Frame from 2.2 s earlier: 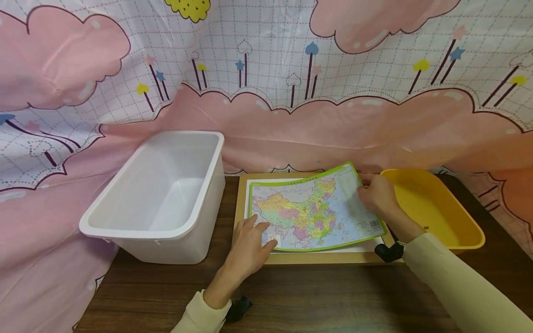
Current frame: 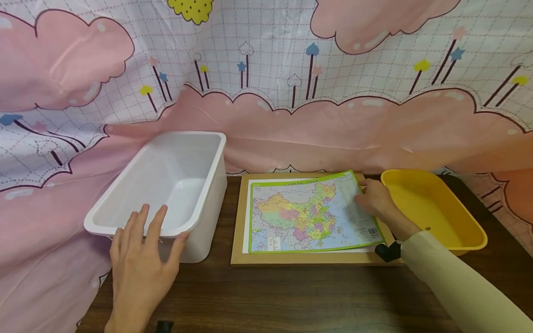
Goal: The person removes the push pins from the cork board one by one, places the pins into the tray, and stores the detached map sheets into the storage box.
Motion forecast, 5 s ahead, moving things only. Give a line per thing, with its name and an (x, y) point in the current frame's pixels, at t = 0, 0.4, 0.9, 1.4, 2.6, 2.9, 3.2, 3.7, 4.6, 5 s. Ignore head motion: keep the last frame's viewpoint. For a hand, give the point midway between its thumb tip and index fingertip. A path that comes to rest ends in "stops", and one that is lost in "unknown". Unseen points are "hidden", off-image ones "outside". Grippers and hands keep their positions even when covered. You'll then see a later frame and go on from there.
green-bordered map of China: (314, 215) (314, 215) (314, 214) (314, 209) (326, 191) (332, 179) (325, 169) (290, 156) (244, 151) (232, 152)
left hand: (182, 219) (180, 225) (179, 227) (175, 229) (166, 231) (163, 230) stops
right hand: (361, 189) (361, 190) (361, 190) (360, 179) (382, 152) (395, 141) (390, 131) (356, 114) (314, 109) (297, 109)

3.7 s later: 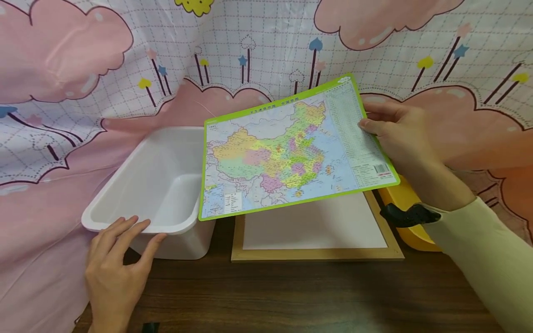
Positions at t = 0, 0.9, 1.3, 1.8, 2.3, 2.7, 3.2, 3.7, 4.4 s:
green-bordered map of China: (291, 153) (246, 147) (234, 148) (223, 150) (213, 159) (210, 160) (204, 170) (197, 179) (200, 183)
right hand: (359, 111) (317, 106) (300, 106) (288, 109) (274, 115) (268, 118) (255, 130) (244, 138) (231, 148)

